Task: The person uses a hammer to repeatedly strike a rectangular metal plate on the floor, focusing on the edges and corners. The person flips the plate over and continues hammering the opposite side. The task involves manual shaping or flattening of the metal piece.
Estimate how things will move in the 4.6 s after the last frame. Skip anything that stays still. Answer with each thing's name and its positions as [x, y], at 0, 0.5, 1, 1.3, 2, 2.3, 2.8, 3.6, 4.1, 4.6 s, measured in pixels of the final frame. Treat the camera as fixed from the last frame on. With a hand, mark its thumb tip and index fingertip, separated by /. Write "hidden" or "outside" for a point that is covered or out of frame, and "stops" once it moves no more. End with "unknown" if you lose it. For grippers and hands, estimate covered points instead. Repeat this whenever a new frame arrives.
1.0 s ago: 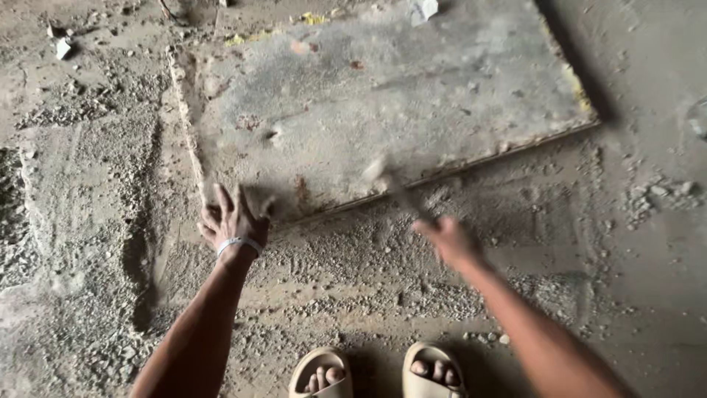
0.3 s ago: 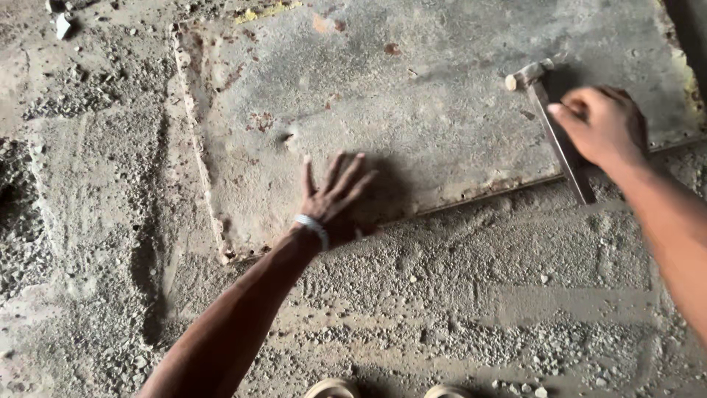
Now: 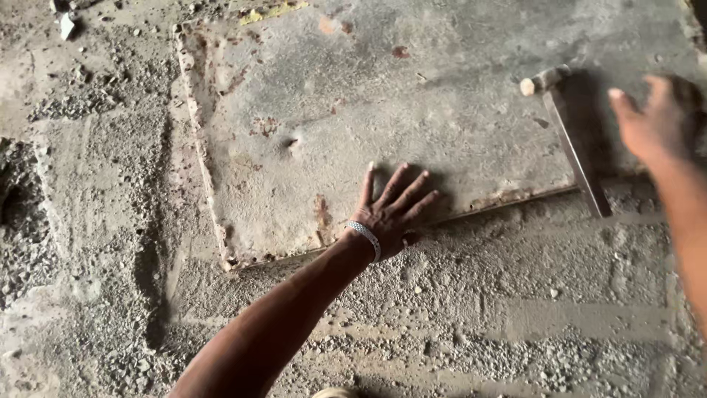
hammer with a dark metal handle: [568, 138] [568, 138] [568, 138] [568, 138] [568, 138] [568, 138] [586, 189] [579, 314] [689, 148] outside
rectangular gray metal plate: [426, 104] [465, 99] [465, 111] [458, 117] [446, 143] stops
left hand: [429, 241]/[441, 190] [436, 236]/[472, 210] [444, 250]/[471, 211] [436, 251]/[464, 217] [414, 272]/[449, 250] [414, 261]/[445, 228] [451, 260]/[454, 199] [432, 266]/[429, 206] [435, 275]/[432, 212] [438, 273]/[436, 210]
right hand: [590, 92]/[624, 83] [666, 126]/outside [679, 140]/outside [683, 153]/outside [668, 218]/outside [549, 232]/[594, 202] [565, 229]/[576, 235] [555, 330]/[567, 354] [627, 203]/[586, 217] [665, 214]/[638, 245]

